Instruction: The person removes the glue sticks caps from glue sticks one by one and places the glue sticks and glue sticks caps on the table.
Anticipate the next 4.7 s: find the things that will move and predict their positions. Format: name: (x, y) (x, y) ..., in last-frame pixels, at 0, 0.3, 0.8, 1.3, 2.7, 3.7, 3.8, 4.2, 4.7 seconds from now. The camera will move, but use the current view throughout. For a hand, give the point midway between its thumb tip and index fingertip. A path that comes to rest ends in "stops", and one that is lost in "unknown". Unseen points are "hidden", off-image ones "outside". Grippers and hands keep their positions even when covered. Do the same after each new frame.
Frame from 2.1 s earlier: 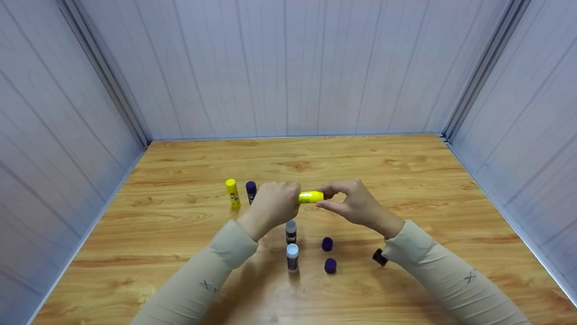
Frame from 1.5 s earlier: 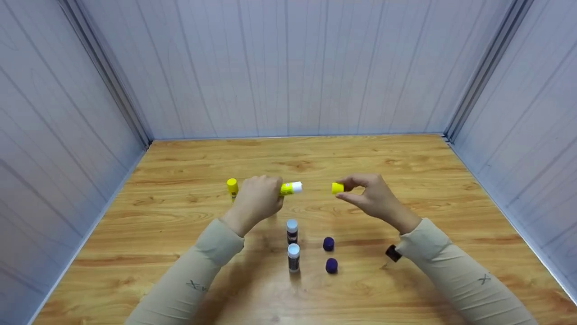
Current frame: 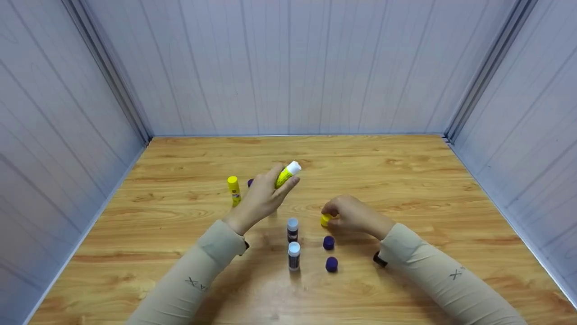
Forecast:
yellow glue stick: hidden (286, 173) (292, 176) (295, 193) (292, 210) stops

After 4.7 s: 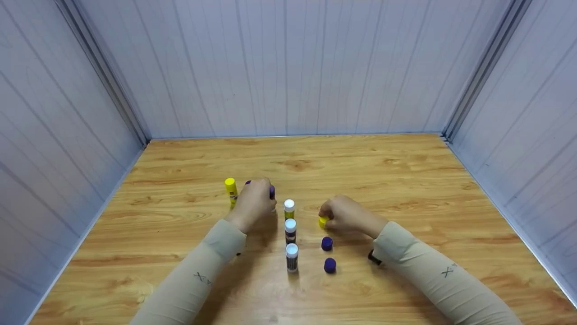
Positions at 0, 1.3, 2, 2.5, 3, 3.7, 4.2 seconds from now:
dark purple glue stick: (273, 204) (276, 184) (298, 185) (304, 189) (302, 187) (303, 192) (304, 195)
purple glue stick cap: (272, 191) (279, 175) (307, 182) (312, 187) (314, 187) (312, 191) (314, 194)
left hand: (270, 196) (274, 182) (297, 183) (302, 185) (301, 185) (296, 191) (295, 193)
right hand: (321, 221) (318, 208) (312, 181) (309, 185) (310, 186) (310, 191) (311, 193)

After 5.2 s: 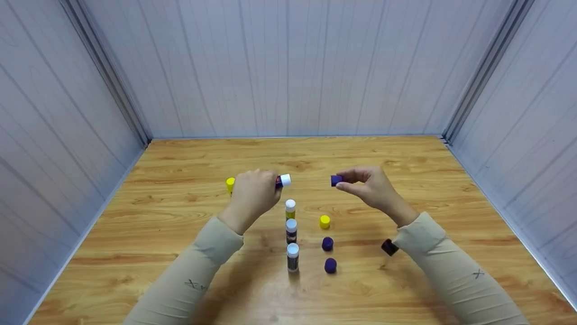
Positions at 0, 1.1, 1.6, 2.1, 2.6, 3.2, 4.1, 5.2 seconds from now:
dark purple glue stick: hidden (277, 172) (280, 170) (281, 167) (281, 165) (288, 179) (290, 194) (290, 194)
purple glue stick cap: hidden (322, 194) (322, 201) (322, 207) stops

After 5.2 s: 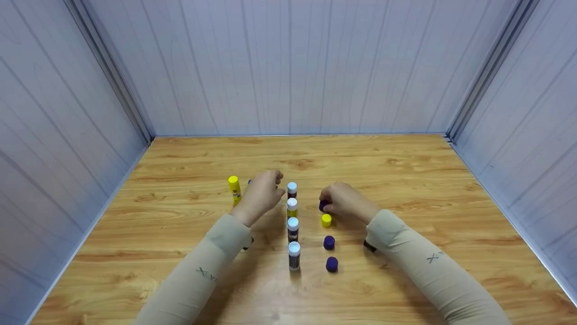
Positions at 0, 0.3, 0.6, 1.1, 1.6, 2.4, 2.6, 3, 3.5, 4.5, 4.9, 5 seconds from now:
yellow glue stick: (236, 195) (236, 195) (236, 195) (236, 195) (237, 195) (238, 195) (236, 190) (237, 175) (251, 163) (277, 168) (291, 178) (295, 180)
yellow glue stick cap: (234, 181) (234, 181) (234, 181) (234, 181) (233, 181) (234, 181) (233, 176) (233, 162) (253, 150) (292, 161) (305, 174) (309, 177)
left hand: (280, 182) (273, 167) (255, 162) (235, 168) (235, 188) (236, 190) (235, 185) (236, 170) (252, 160) (282, 169) (293, 178) (296, 181)
right hand: (319, 205) (319, 204) (319, 205) (319, 205) (319, 204) (319, 204) (319, 204) (319, 204) (318, 203) (319, 189) (317, 177) (316, 177)

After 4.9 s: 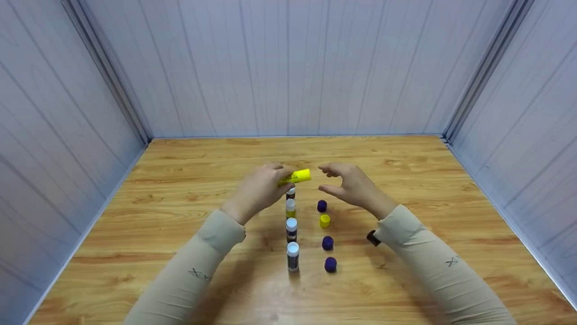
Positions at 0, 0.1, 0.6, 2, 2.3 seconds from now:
yellow glue stick: (289, 179) (293, 181) (306, 187) (306, 187) (300, 182)
yellow glue stick cap: (304, 175) (308, 178) (317, 186) (315, 185) (324, 183)
left hand: (292, 179) (295, 182) (302, 187) (298, 182) (290, 182)
right hand: (316, 178) (315, 178) (310, 186) (308, 187) (317, 182)

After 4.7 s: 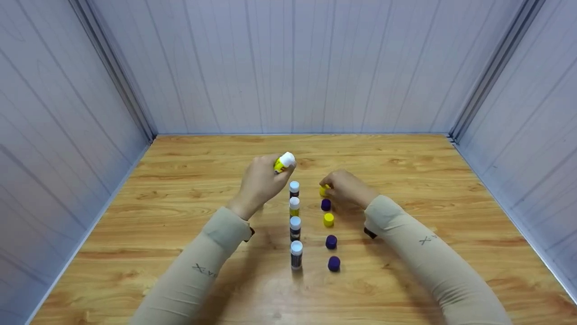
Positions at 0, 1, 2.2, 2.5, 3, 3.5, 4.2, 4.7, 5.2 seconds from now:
yellow glue stick: (281, 165) (281, 148) (290, 169) (291, 173) (291, 177) stops
left hand: (288, 168) (284, 149) (292, 168) (292, 173) (290, 176) (289, 178) (282, 161) (266, 168) (255, 188)

